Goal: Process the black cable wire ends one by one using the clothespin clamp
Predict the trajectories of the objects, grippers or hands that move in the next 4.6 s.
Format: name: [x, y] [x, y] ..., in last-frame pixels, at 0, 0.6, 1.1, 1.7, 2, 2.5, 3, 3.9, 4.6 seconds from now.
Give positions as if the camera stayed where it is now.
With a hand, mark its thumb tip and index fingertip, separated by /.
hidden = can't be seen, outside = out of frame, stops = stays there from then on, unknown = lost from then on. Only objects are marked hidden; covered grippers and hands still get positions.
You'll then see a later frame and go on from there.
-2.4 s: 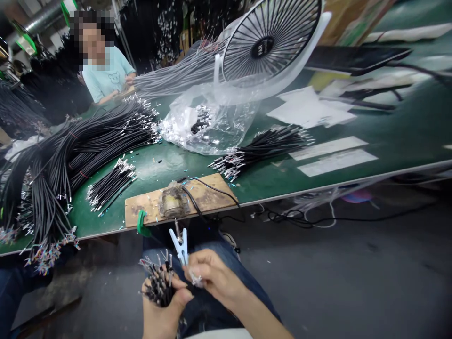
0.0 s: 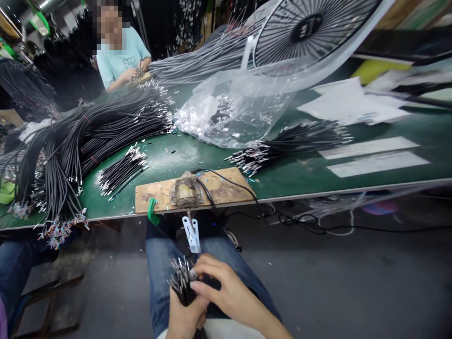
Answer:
bundle of short black cables: [185, 289] [173, 268] [171, 271] [167, 271] [155, 273] [162, 267] [173, 280] [177, 273] [173, 273]
left hand: [206, 290]/[201, 289] [190, 266]/[188, 273] [192, 268]/[188, 278] [194, 272]/[188, 273] [187, 270]/[181, 270] [193, 264]/[185, 264] [200, 277]/[192, 275] [192, 272]/[195, 286] [199, 276]/[192, 277]
right hand: [192, 274]/[197, 283] [199, 256]/[197, 271] [195, 254]/[202, 271] [199, 236]/[201, 245] [186, 215]/[187, 233] [201, 214]/[194, 235] [193, 266]/[193, 270] [201, 262]/[199, 272] [207, 264]/[204, 273]

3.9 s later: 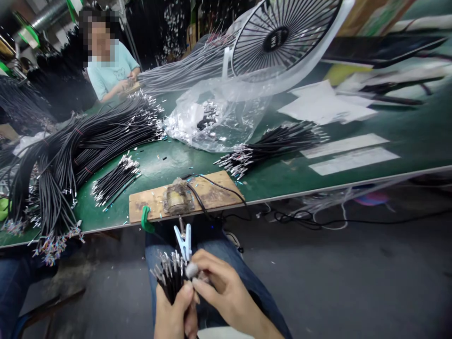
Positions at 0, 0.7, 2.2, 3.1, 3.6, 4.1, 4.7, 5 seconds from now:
bundle of short black cables: [172, 284] [168, 284] [164, 289] [171, 291] [166, 292] [165, 291] [165, 290] [172, 300]
left hand: [188, 282]/[193, 297] [194, 286]/[189, 287] [183, 280]/[182, 285] [191, 287]/[183, 298] [191, 285]/[189, 288] unknown
right hand: [194, 272]/[194, 282] [198, 274]/[198, 282] [195, 259]/[191, 262] [196, 273]/[190, 281] [194, 278]/[184, 261] [200, 274]/[191, 261] [197, 261]/[193, 257] [193, 269]/[194, 285]

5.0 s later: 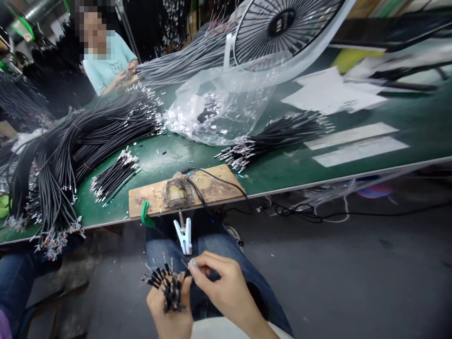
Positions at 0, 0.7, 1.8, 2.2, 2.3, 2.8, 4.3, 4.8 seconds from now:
bundle of short black cables: [172, 292] [165, 279] [156, 270] [157, 284] [158, 282] [168, 286] [162, 283] [163, 281]
left hand: [186, 279]/[185, 279] [187, 278]/[184, 286] [182, 264]/[179, 266] [185, 276]/[180, 274] [184, 275]/[182, 272] [192, 281]/[188, 288] [183, 272]/[185, 281] [180, 274]/[187, 288]
right hand: [193, 262]/[193, 278] [189, 275]/[201, 295] [190, 217]/[172, 234] [199, 246]/[201, 265] [196, 254]/[202, 271] [187, 264]/[194, 286] [198, 248]/[202, 264] [193, 259]/[193, 276]

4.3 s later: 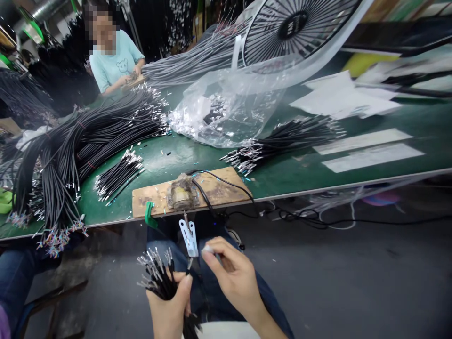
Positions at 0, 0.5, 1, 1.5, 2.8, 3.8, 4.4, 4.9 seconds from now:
bundle of short black cables: [165, 284] [166, 283] [166, 280] [152, 282] [169, 283] [168, 284] [170, 279] [171, 277]
left hand: [186, 274]/[188, 283] [184, 276]/[190, 290] [191, 286]/[188, 291] [187, 279]/[176, 279] [192, 275]/[190, 277] [188, 273]/[190, 283] [187, 276]/[189, 288] [196, 277]/[195, 288]
right hand: [203, 251]/[207, 267] [197, 261]/[198, 279] [200, 278]/[211, 303] [185, 224]/[193, 241] [186, 269]/[181, 270] [195, 262]/[192, 277] [188, 263]/[197, 273] [198, 265]/[201, 276]

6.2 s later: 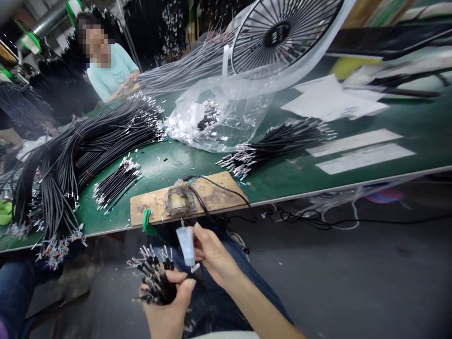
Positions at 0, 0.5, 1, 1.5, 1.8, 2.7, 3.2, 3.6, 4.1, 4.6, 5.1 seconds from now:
bundle of short black cables: [160, 285] [169, 295] [169, 299] [173, 294] [172, 292] [154, 287] [158, 291] [171, 297] [170, 301] [172, 294] [172, 294]
left hand: [188, 278]/[185, 281] [191, 287]/[194, 288] [186, 291]/[190, 299] [189, 290]/[198, 307] [192, 286]/[191, 301] [186, 281]/[182, 284] [190, 287]/[187, 290] [195, 289]/[193, 283] [188, 292]/[190, 302] [186, 289]/[188, 304] [190, 288]/[195, 298]
right hand: [192, 222]/[192, 244] [194, 275]/[194, 284] [195, 272]/[198, 295] [190, 276]/[198, 291] [199, 271]/[197, 290] [181, 230]/[183, 246] [199, 229]/[209, 257] [192, 280]/[193, 286] [199, 276]/[199, 297] [193, 279]/[196, 292] [195, 276]/[200, 291]

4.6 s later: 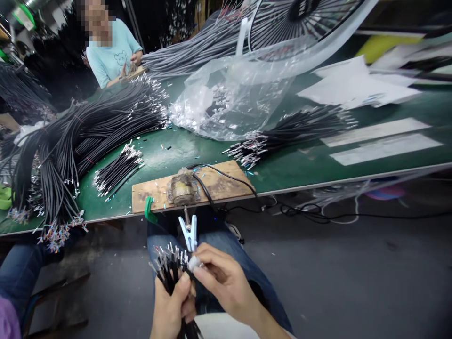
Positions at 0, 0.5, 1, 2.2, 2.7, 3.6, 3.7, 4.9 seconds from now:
bundle of short black cables: [172, 278] [172, 278] [158, 277] [162, 279] [154, 279] [163, 277] [168, 277] [171, 285]
left hand: [186, 274]/[187, 287] [191, 272]/[194, 282] [190, 277]/[185, 277] [183, 283]/[188, 292] [183, 269]/[180, 269] [186, 269]/[182, 259] [187, 267]/[187, 262] [186, 278]/[193, 286]
right hand: [194, 264]/[195, 276] [196, 261]/[200, 276] [194, 218]/[197, 237] [194, 275]/[194, 283] [191, 216]/[171, 229] [199, 251]/[203, 266] [195, 266]/[203, 282] [191, 260]/[196, 280]

